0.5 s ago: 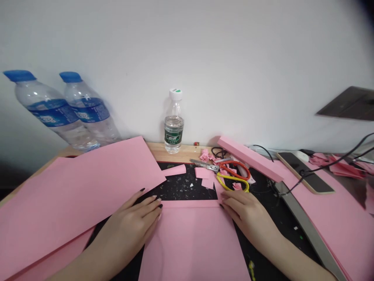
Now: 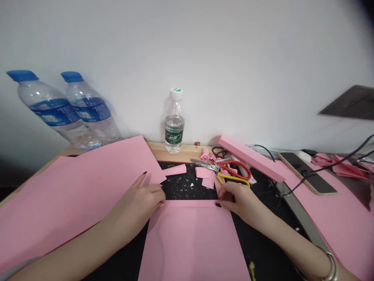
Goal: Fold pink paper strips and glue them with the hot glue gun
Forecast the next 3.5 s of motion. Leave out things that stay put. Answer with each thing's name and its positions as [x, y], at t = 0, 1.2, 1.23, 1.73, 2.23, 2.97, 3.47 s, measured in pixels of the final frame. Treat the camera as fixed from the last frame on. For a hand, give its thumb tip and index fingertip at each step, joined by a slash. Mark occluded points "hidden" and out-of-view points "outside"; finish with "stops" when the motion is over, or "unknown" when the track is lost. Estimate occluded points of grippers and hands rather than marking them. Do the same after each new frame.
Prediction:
pink paper sheet folded into a strip: [192, 238] [187, 243] [187, 243] [190, 244] [191, 243] [192, 243] [191, 224]
left hand: [160, 195]/[163, 204] [170, 231]/[181, 216] [173, 231]/[184, 216] [152, 238]/[165, 218] [156, 207]/[157, 218] [158, 206]/[161, 214] [152, 203]/[167, 204]
right hand: [219, 200]/[222, 202] [207, 239]/[192, 213] [202, 240]/[189, 214] [230, 227]/[214, 215] [221, 208]/[219, 210] [221, 205]/[217, 212] [218, 204]/[213, 204]

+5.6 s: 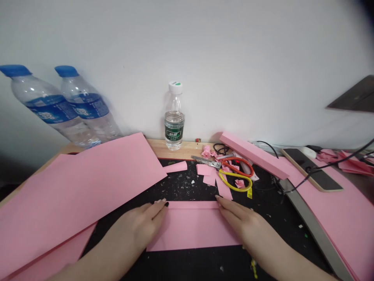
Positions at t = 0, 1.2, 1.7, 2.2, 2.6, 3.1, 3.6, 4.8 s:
pink paper sheet folded into a strip: [193, 226] [194, 226] [193, 226] [194, 207] [192, 208] [192, 207] [193, 208] [195, 208]
left hand: [140, 221]/[168, 209] [156, 206]/[166, 210] [162, 199]/[166, 201] [164, 193]/[168, 200] [162, 217]/[181, 200] [157, 218]/[171, 200] [164, 189]/[164, 201] [189, 225]/[192, 208]
right hand: [237, 215]/[216, 208] [223, 204]/[226, 214] [223, 204]/[218, 202] [223, 192]/[218, 197] [215, 218]/[204, 195] [230, 211]/[215, 198] [225, 193]/[221, 194] [192, 235]/[186, 210]

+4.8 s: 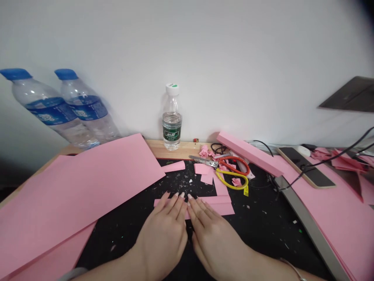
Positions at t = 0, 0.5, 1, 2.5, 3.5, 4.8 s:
pink paper sheet folded into a strip: [193, 206] [193, 209] [190, 208] [190, 198] [189, 200] [192, 196]
left hand: [187, 222]/[190, 206] [160, 213]/[166, 209] [160, 200]/[165, 208] [174, 214]/[189, 200] [167, 196]/[166, 205] [175, 190]/[171, 201]
right hand: [190, 231]/[184, 208] [232, 200]/[231, 204] [217, 200]/[219, 197] [194, 218]/[184, 196] [215, 196]/[216, 198] [215, 182]/[223, 186]

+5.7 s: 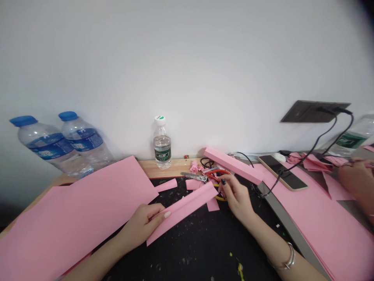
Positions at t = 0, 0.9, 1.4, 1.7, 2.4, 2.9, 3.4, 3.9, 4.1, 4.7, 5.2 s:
pink paper sheet folded into a strip: [184, 210] [177, 195] [175, 189] [174, 189] [181, 199] stops
pale pink hot glue gun: [225, 176] [227, 171] [234, 168] [232, 162] [228, 180] [228, 179] [228, 180] [222, 184] [218, 187] [224, 181] [225, 181]
left hand: [168, 211]/[159, 226] [163, 202]/[157, 215] [162, 200]/[160, 210] [161, 200]/[165, 203] [169, 210]/[177, 208] [170, 212]/[178, 210] [170, 211]/[178, 210] [169, 210]/[177, 212] [169, 210]/[177, 211] [169, 211]/[177, 214] [170, 211]/[177, 214]
right hand: [223, 182]/[217, 180] [227, 180]/[230, 172] [239, 171]/[234, 169] [233, 172]/[232, 174] [222, 187]/[226, 202] [222, 184]/[225, 199] [221, 184]/[224, 201] [216, 190]/[222, 211] [214, 195]/[216, 209] [218, 188]/[222, 207] [220, 186]/[222, 205]

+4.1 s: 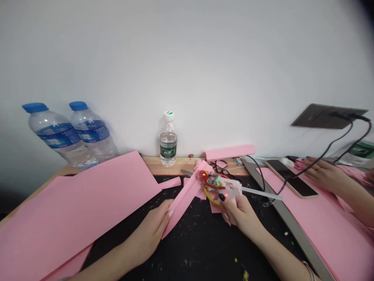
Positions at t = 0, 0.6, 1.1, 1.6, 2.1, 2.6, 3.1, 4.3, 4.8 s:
pale pink hot glue gun: [226, 187] [232, 182] [233, 182] [220, 193] [235, 181] [220, 192] [230, 184] [222, 193] [223, 190]
right hand: [221, 195]/[223, 211] [226, 188]/[229, 209] [228, 187]/[229, 207] [217, 202]/[218, 215] [228, 186]/[229, 206] [217, 202]/[218, 215] [224, 191]/[227, 210] [216, 203]/[214, 212] [217, 201]/[219, 218]

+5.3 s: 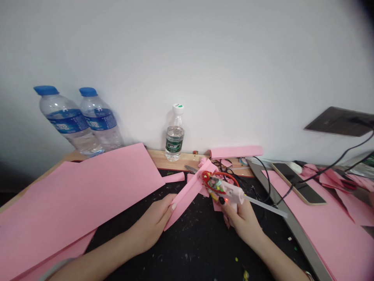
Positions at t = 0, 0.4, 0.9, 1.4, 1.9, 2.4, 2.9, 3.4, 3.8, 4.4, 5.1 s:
pale pink hot glue gun: [227, 190] [226, 191] [229, 190] [230, 193] [215, 210] [227, 193] [233, 187] [223, 194] [229, 189] [221, 198] [226, 193]
left hand: [176, 203]/[181, 208] [176, 202]/[182, 206] [177, 202]/[181, 208] [176, 203]/[179, 211] [177, 201]/[173, 215] [184, 206]/[183, 220] [183, 208]/[177, 225] [182, 208]/[177, 226] [181, 209]/[175, 226] stops
right hand: [221, 200]/[222, 215] [220, 201]/[224, 217] [222, 200]/[224, 216] [223, 204]/[219, 213] [215, 220]/[216, 224] [221, 202]/[214, 204] [226, 196]/[223, 207] [221, 203]/[214, 211] [224, 197]/[219, 206] [220, 209]/[214, 215] [221, 201]/[216, 210]

